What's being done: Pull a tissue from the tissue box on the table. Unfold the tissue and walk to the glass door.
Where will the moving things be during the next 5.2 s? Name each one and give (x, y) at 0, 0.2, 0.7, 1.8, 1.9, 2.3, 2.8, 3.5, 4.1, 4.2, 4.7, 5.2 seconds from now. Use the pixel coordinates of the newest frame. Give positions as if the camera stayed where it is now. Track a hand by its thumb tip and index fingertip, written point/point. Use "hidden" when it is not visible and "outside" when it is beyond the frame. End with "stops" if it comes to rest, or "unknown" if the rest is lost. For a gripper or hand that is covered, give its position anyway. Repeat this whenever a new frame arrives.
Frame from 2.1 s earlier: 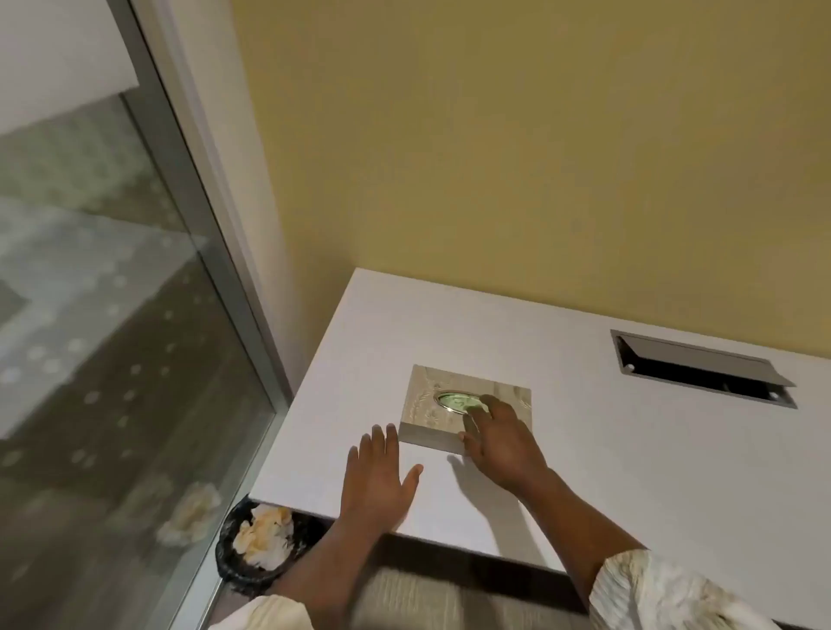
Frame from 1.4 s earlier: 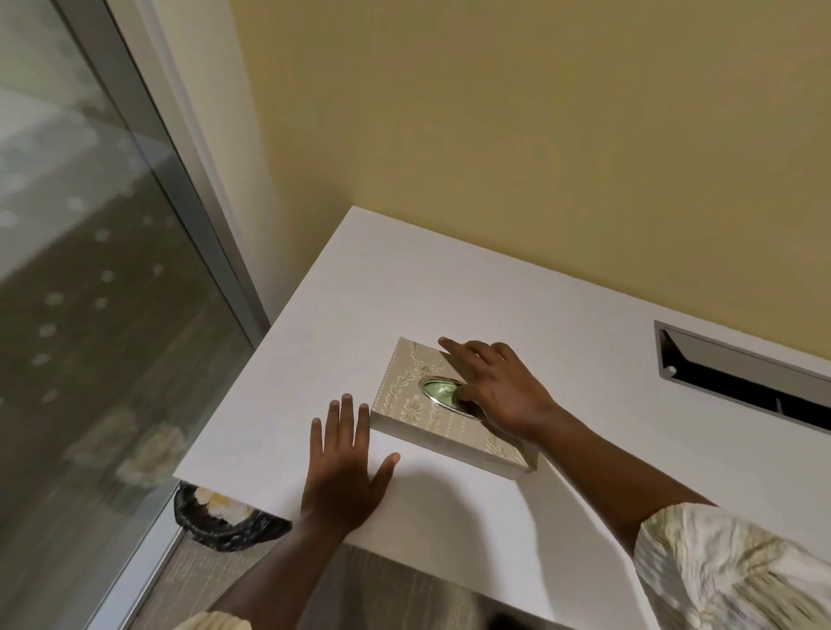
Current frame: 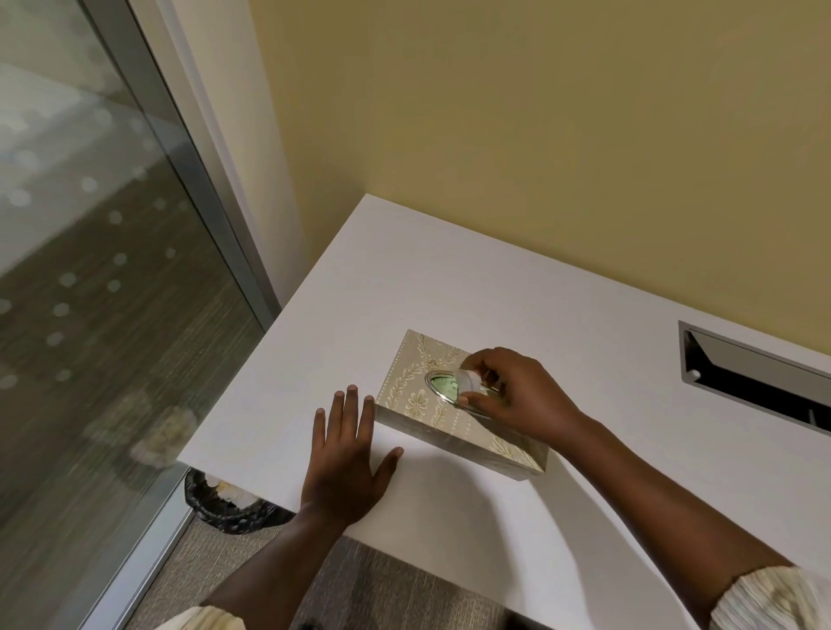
white paper tissue: (469, 382) (473, 384) (463, 357) (269, 443) (245, 459) (154, 461) (36, 603) hidden hidden hidden hidden hidden
left hand: (401, 445)/(368, 405) (399, 446)/(367, 404) (389, 447)/(368, 404) (258, 382)/(258, 400) (230, 384)/(233, 402) (120, 414)/(119, 436) outside outside unknown
right hand: (465, 394)/(464, 373) (473, 359)/(473, 364) (493, 332)/(487, 328) (279, 423)/(295, 433) (258, 427)/(269, 439) (210, 425)/(194, 432) (72, 487)/(84, 493) unknown

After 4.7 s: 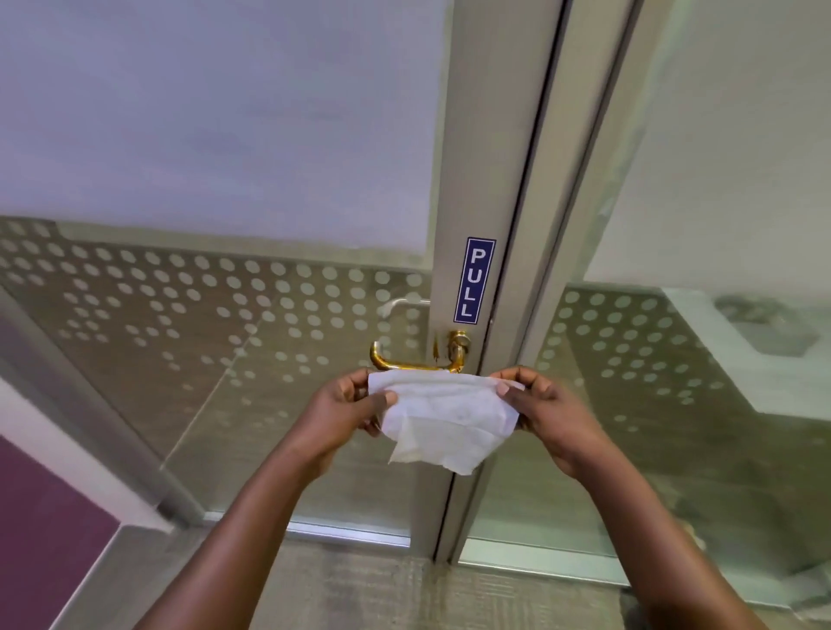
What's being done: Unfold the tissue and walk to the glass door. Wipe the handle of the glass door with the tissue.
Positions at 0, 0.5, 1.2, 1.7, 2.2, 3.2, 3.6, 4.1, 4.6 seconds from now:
white paper tissue: (447, 417) (410, 359) (412, 358) (416, 367) (395, 355) (442, 361) stops
left hand: (391, 398)/(397, 388) (353, 322)/(359, 324) (364, 321)/(365, 330) (363, 333)/(367, 327) (349, 345)/(356, 341) (417, 215)/(434, 186) (419, 212)/(437, 184) (419, 212)/(438, 184) (430, 245)/(457, 215)
right hand: (497, 385)/(488, 385) (470, 347)/(463, 346) (485, 349)/(479, 345) (486, 363)/(483, 353) (403, 363)/(414, 343) (347, 355)/(375, 335) (372, 353)/(392, 359) (367, 339)/(384, 357) (370, 344)/(388, 365)

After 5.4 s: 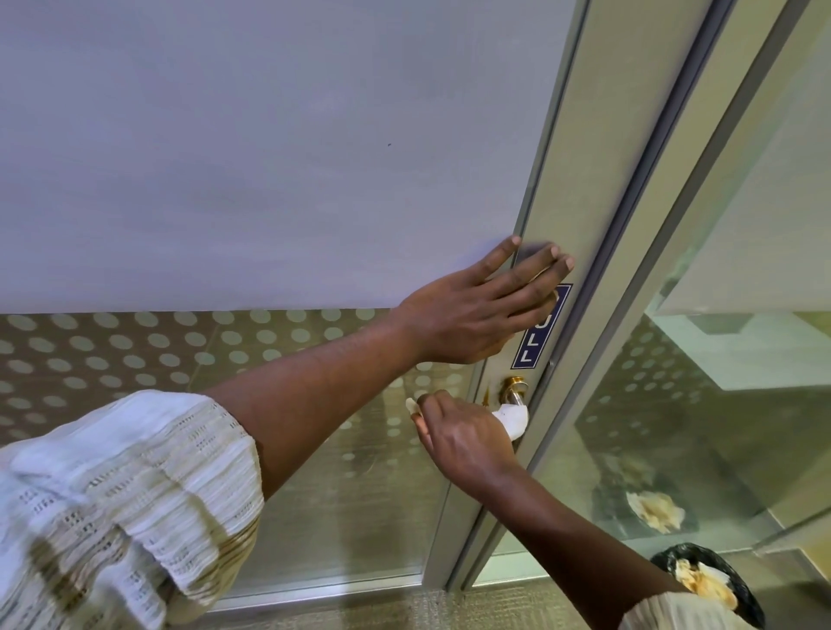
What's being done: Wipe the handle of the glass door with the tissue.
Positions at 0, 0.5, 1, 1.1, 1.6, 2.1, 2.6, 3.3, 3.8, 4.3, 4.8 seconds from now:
white paper tissue: (510, 420) (504, 431) (503, 429) (506, 428) (453, 429) (496, 404) (491, 415) (452, 433) (430, 432) (450, 431) (506, 413)
right hand: (416, 416)/(427, 413) (424, 407)/(424, 420) (426, 410)/(428, 424) (417, 409)/(431, 416) (443, 440)/(470, 434) (440, 436)/(459, 428) (419, 433)/(441, 406) (447, 457)/(456, 419) (429, 413)/(461, 440) (454, 431)/(458, 428) (523, 405)/(524, 394)

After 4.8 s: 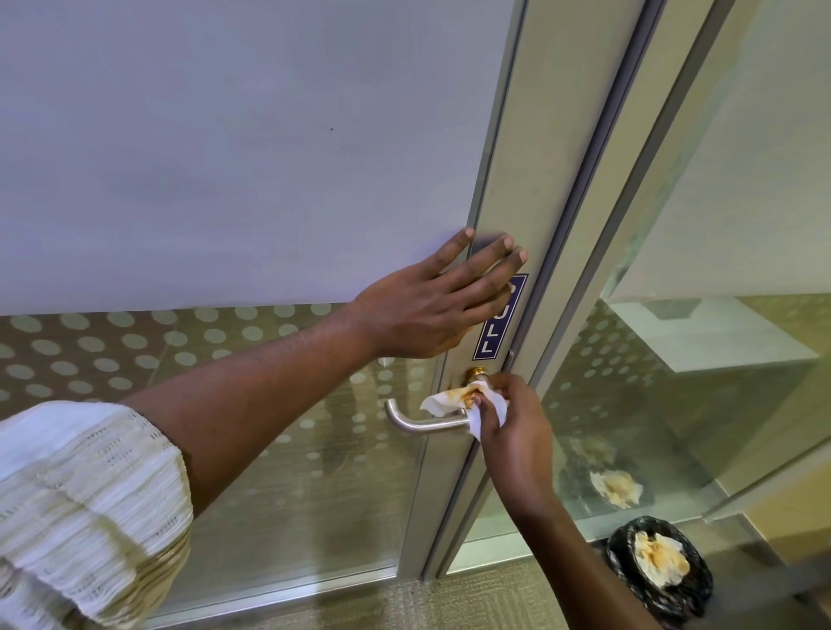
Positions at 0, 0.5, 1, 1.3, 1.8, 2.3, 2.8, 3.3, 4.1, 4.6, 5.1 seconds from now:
white paper tissue: (467, 404) (462, 390) (481, 381) (471, 373) (462, 376) (454, 384) (495, 385) (473, 405) (444, 406) (437, 433) (434, 400)
right hand: (484, 395)/(484, 384) (480, 404)/(471, 382) (486, 387)/(484, 403) (488, 373)/(488, 370) (467, 378)/(473, 365) (470, 387)/(466, 373) (495, 399)/(484, 381) (450, 460)/(443, 430) (398, 443)/(427, 418) (392, 462)/(416, 436) (395, 427)/(407, 401)

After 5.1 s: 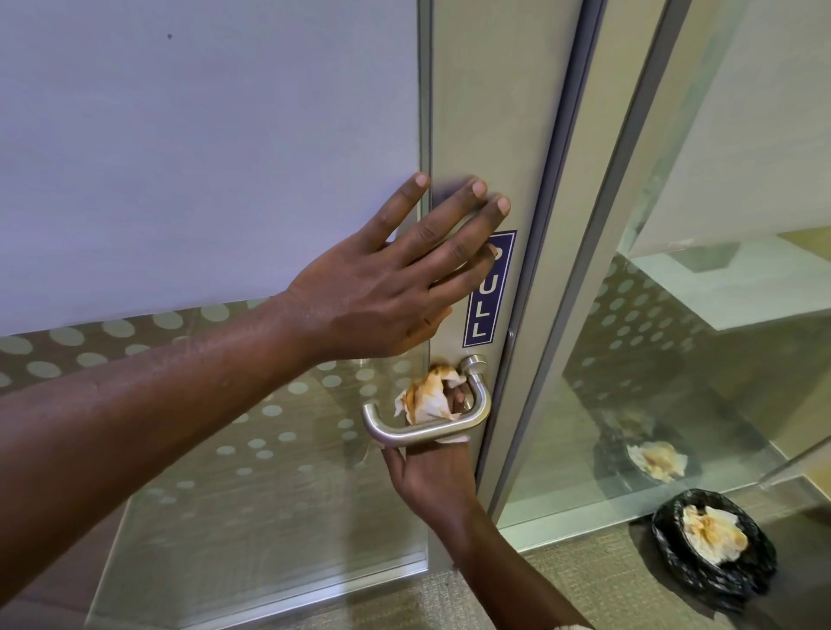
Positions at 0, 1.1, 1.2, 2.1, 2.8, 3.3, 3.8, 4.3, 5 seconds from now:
white paper tissue: (430, 396) (442, 422) (447, 418) (456, 443) (448, 439) (442, 421) (448, 342) (500, 405) (471, 372)
right hand: (385, 433)/(399, 401) (455, 429)/(460, 408) (434, 450)/(440, 415) (389, 486)/(423, 438) (389, 477)/(421, 423) (393, 474)/(418, 419) (385, 387)/(426, 335) (474, 446)/(472, 403) (478, 393)/(462, 377)

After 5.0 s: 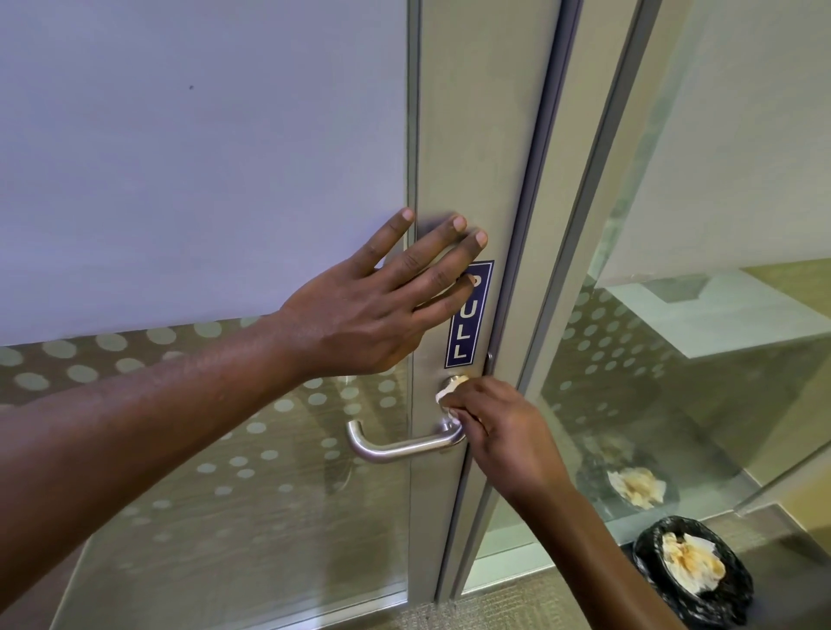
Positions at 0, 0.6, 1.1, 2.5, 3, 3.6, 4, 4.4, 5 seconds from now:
right hand: (459, 412)/(443, 396) (448, 404)/(442, 380) (469, 393)/(469, 391) (447, 379)/(443, 370) (448, 394)/(448, 385) (449, 398)/(446, 378) (442, 391)/(447, 382) (456, 404)/(452, 379) (478, 387)/(465, 369)

